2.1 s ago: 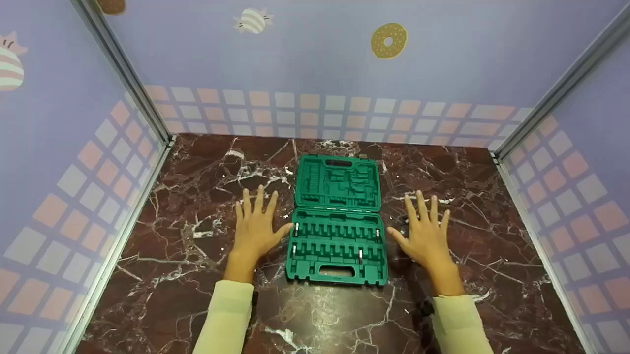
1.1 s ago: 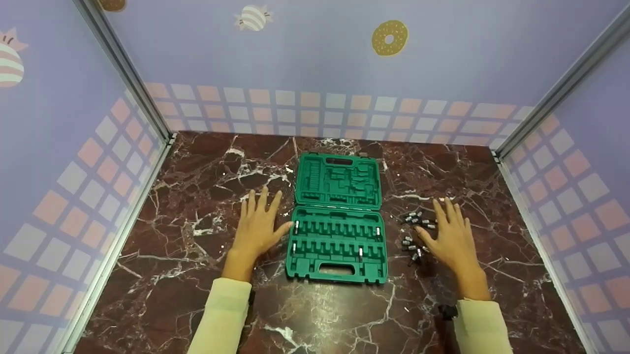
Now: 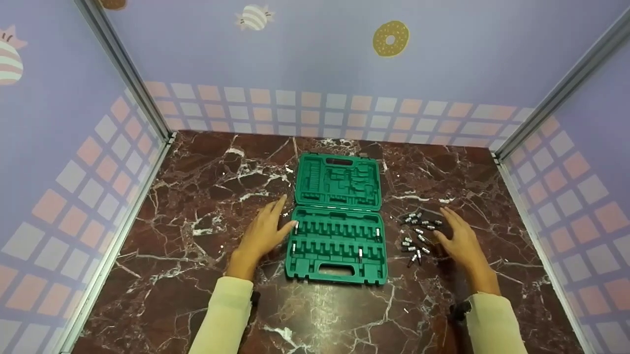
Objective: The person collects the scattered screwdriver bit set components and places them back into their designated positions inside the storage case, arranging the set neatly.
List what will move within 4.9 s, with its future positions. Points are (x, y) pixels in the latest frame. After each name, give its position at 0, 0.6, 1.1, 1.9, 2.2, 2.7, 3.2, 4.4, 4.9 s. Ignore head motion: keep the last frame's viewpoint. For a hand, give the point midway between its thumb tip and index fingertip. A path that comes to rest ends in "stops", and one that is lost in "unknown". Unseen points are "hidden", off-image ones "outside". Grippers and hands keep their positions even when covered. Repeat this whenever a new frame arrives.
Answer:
silver screwdriver bit socket: (436, 222) (436, 222) (436, 222) (437, 223) (437, 222) (438, 222) (433, 215) (371, 218) (347, 221)
right hand: (434, 216) (437, 215) (435, 215) (431, 218) (432, 219) (434, 215) (427, 210) (365, 214) (343, 215)

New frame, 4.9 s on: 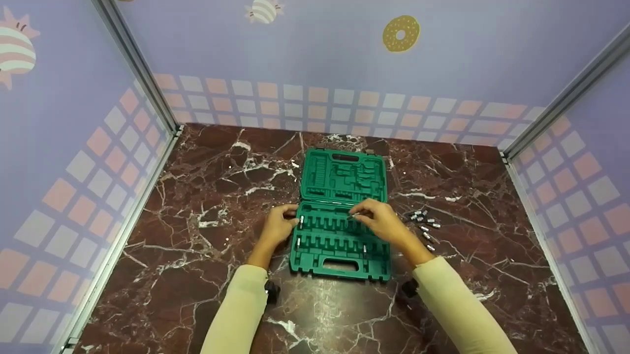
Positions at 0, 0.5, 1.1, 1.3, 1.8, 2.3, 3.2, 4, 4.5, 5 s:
silver screwdriver bit socket: (352, 216) (333, 217) (315, 219) (312, 220) stops
right hand: (348, 211) (327, 213) (310, 215) (307, 216) (304, 216) (304, 214) (305, 211) (333, 202) (369, 199) (403, 204)

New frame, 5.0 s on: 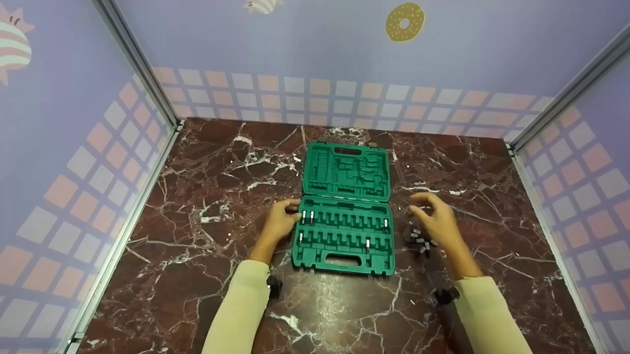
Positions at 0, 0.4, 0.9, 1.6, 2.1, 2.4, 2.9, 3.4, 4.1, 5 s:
silver screwdriver bit socket: (430, 230) (430, 230) (430, 230) (429, 229) (429, 229) (428, 224) (413, 213) (381, 210) (346, 216) (321, 217)
right hand: (406, 198) (422, 207) (429, 218) (427, 226) (427, 226) (425, 220) (408, 207) (377, 205) (342, 210) (317, 213)

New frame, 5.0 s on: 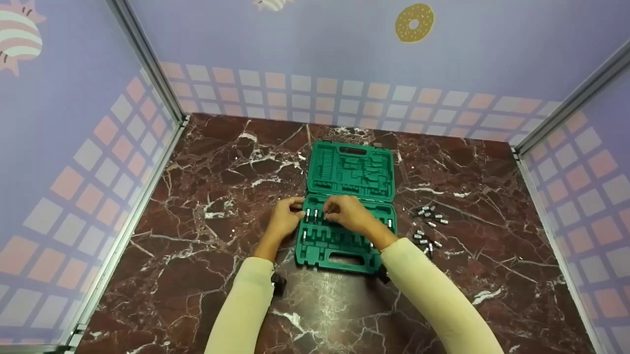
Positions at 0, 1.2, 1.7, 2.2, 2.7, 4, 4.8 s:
right hand: (321, 211) (320, 206) (321, 205) (326, 204) (349, 199) (414, 207) (431, 230)

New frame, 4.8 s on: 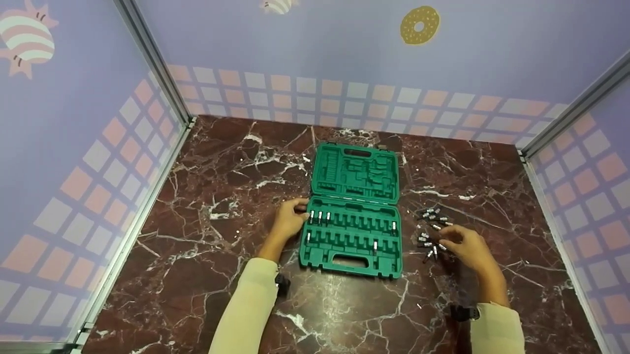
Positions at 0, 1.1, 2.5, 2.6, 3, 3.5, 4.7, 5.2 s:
silver screwdriver bit socket: (442, 247) (442, 246) (427, 229) (424, 228) (407, 223) (382, 214) (339, 216) (335, 216)
right hand: (435, 233) (436, 242) (422, 225) (420, 224) (403, 220) (376, 212) (334, 211) (331, 212)

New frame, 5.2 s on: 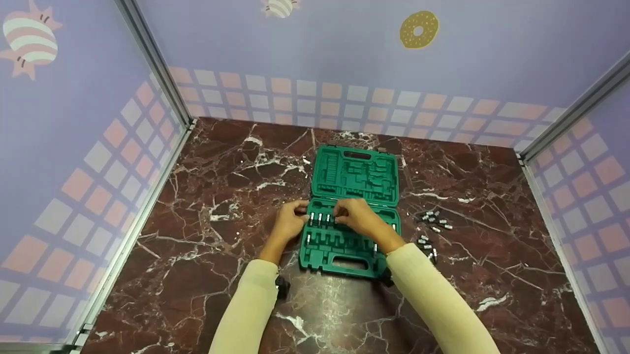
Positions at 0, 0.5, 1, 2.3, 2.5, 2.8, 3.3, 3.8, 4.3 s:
right hand: (330, 214) (330, 212) (332, 210) (334, 211) (337, 209) (350, 206) (373, 205) (397, 212) (416, 223)

